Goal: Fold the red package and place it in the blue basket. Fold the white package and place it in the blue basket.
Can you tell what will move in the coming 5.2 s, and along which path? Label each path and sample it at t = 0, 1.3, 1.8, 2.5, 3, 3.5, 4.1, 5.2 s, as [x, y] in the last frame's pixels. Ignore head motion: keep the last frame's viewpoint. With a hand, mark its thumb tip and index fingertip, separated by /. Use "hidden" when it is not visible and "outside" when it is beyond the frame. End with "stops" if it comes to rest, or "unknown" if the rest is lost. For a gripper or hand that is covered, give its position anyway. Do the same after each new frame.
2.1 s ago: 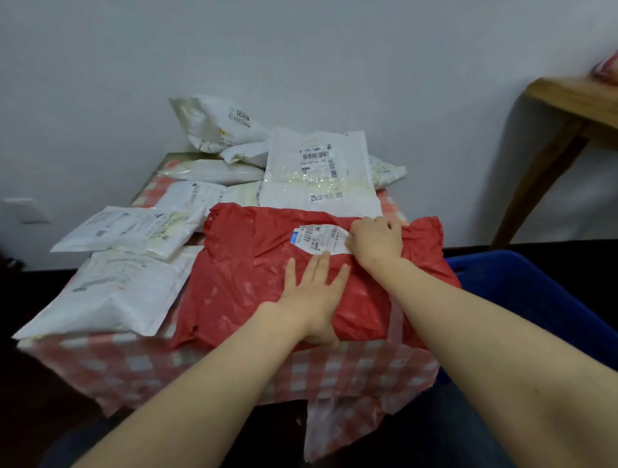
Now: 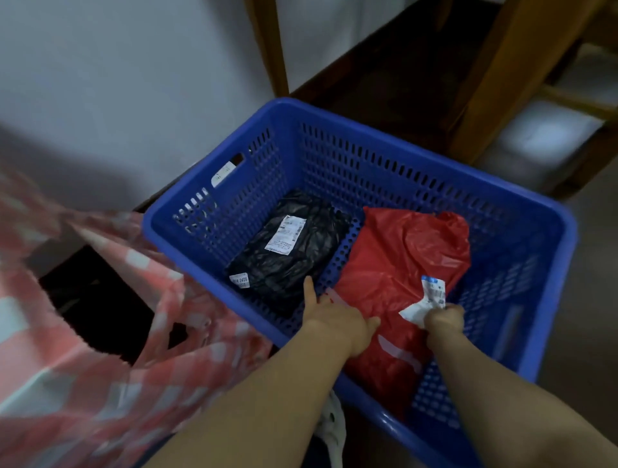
red plastic package: [401, 294] [398, 294] [391, 280] stops
left hand: [377, 319]/[350, 320] [363, 284]/[342, 285] [221, 239]/[232, 179] unknown
right hand: [437, 313]/[444, 311] [361, 322]/[370, 311] unknown

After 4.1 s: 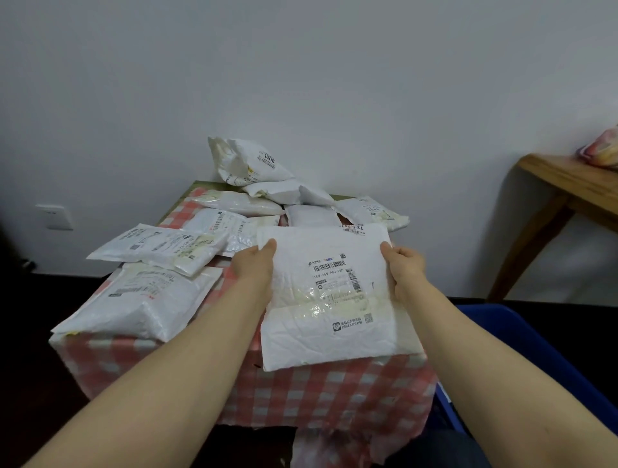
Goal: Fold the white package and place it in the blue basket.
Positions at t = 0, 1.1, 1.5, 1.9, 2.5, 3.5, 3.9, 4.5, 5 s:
flat white padded mailer with yellowish tape: [333, 294] [337, 284] [339, 287] [334, 290] [341, 263] [327, 287] [327, 285] [325, 289] [318, 283]
left hand: [272, 239]/[268, 245] [334, 329]/[329, 272] [325, 307]/[329, 290] [329, 308]/[324, 287] [318, 259]/[265, 229] [332, 323]/[322, 277] [316, 294]/[326, 287] [320, 293]/[322, 280] [305, 320]/[311, 274]
right hand: [382, 246]/[391, 259] [353, 326]/[346, 274] [351, 320]/[344, 291] [349, 303]/[342, 253] [357, 272]/[367, 272] [347, 306]/[333, 271] [335, 293]/[334, 285] [339, 294]/[334, 284] [319, 328]/[321, 287]

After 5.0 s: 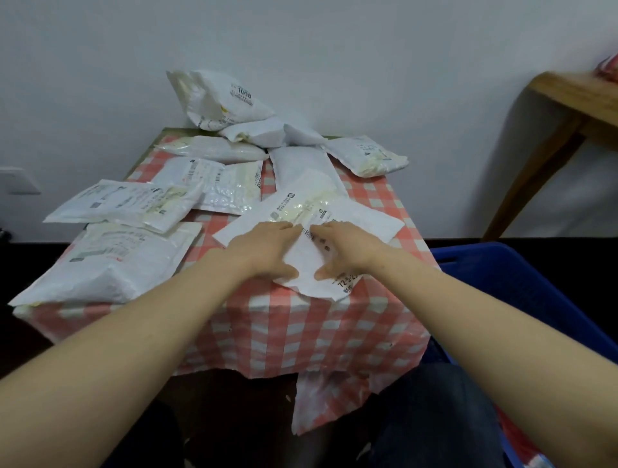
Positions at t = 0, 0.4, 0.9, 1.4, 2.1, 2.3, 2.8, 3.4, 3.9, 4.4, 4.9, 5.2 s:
flat white padded mailer with yellowish tape: [309, 232] [308, 232] [301, 231] [304, 239] [306, 240] [302, 237] [307, 241] [307, 247] [305, 248] [308, 237] [315, 237] [313, 235]
left hand: [297, 272]/[300, 223] [298, 261]/[301, 235] [286, 246]/[284, 222] [287, 274]/[280, 235] [286, 272]/[287, 240] [285, 271]/[283, 236] [286, 280]/[283, 252] [297, 288]/[295, 244] [278, 265]/[294, 250] [317, 287]/[316, 241] [321, 270]/[317, 239] [318, 278]/[316, 231]
right hand: [313, 279]/[313, 237] [313, 267]/[308, 247] [309, 241]/[301, 237] [296, 273]/[292, 235] [298, 268]/[297, 239] [296, 267]/[299, 247] [297, 268]/[304, 247] [304, 282]/[308, 250] [305, 273]/[307, 253] [324, 276]/[320, 245] [333, 249]/[336, 235] [332, 258]/[324, 231]

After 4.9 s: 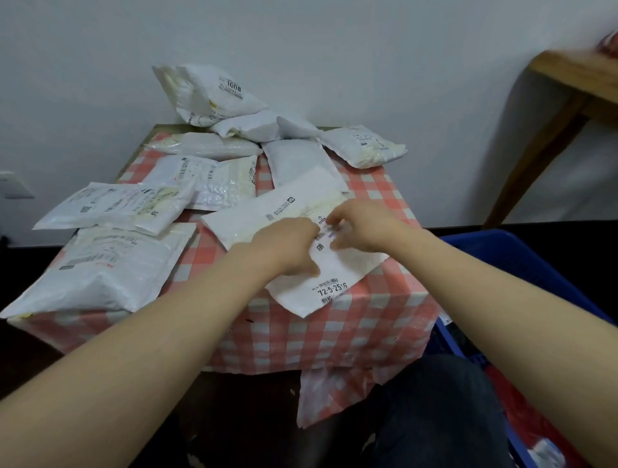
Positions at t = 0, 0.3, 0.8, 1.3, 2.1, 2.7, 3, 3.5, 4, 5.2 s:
flat white padded mailer with yellowish tape: [311, 234] [309, 231] [302, 240] [303, 243] [298, 239] [302, 237] [297, 247] [297, 246] [289, 247] [293, 256]
left hand: [319, 266]/[313, 234] [316, 274]/[312, 227] [293, 243]/[281, 224] [289, 233]/[293, 206] [292, 252]/[288, 216] [273, 257]/[270, 227] [287, 245]/[288, 211] [288, 255]/[291, 233] [286, 247]/[289, 221] [292, 220]/[291, 198]
right hand: [330, 245]/[333, 230] [330, 254]/[321, 227] [316, 238]/[315, 213] [320, 226]/[313, 209] [295, 258]/[299, 238] [298, 236]/[285, 236] [309, 233]/[294, 222] [313, 252]/[309, 234] [296, 250]/[305, 224] [302, 221]/[308, 203]

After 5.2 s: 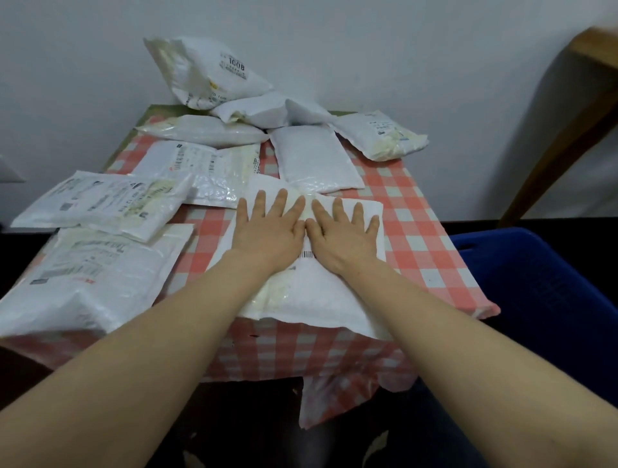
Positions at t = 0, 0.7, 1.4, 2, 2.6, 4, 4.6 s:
flat white padded mailer with yellowish tape: [301, 259] [308, 256] [295, 220] [289, 222] [294, 230] [293, 224] [296, 229]
left hand: [300, 219]/[300, 193] [270, 217]/[244, 190] [306, 228]/[303, 203] [305, 230]/[303, 207] [292, 195]/[285, 170] [279, 229]/[267, 201] [286, 204]/[278, 180]
right hand: [311, 220]/[318, 199] [354, 235]/[353, 193] [317, 231]/[318, 203] [315, 233]/[317, 207] [304, 192]/[304, 176] [291, 230]/[293, 209] [297, 205]/[299, 186]

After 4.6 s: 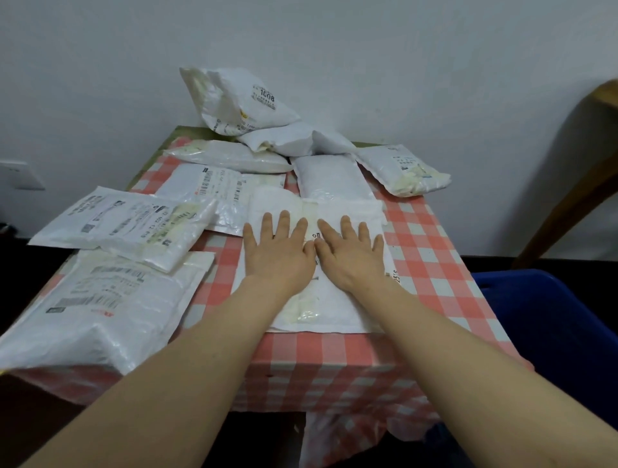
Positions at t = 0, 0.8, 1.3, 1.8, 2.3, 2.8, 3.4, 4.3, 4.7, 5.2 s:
flat white padded mailer with yellowish tape: [317, 262] [316, 272] [316, 271] [317, 262] [315, 263] [325, 258] [579, 236] [562, 395] [508, 364] [505, 372]
left hand: [309, 237]/[302, 211] [301, 222]/[298, 202] [303, 223]/[299, 204] [310, 230]/[298, 207] [304, 261]/[294, 229] [282, 226]/[262, 206] [519, 251]/[521, 240] [545, 361]/[535, 348] [507, 343]/[505, 339] [529, 343]/[519, 335]
right hand: [320, 238]/[321, 218] [321, 224]/[328, 206] [321, 223]/[328, 207] [333, 241]/[333, 218] [317, 263]/[324, 238] [370, 247]/[396, 227] [609, 297]/outside [569, 427]/[566, 409] [504, 388]/[503, 379] [515, 389]/[508, 384]

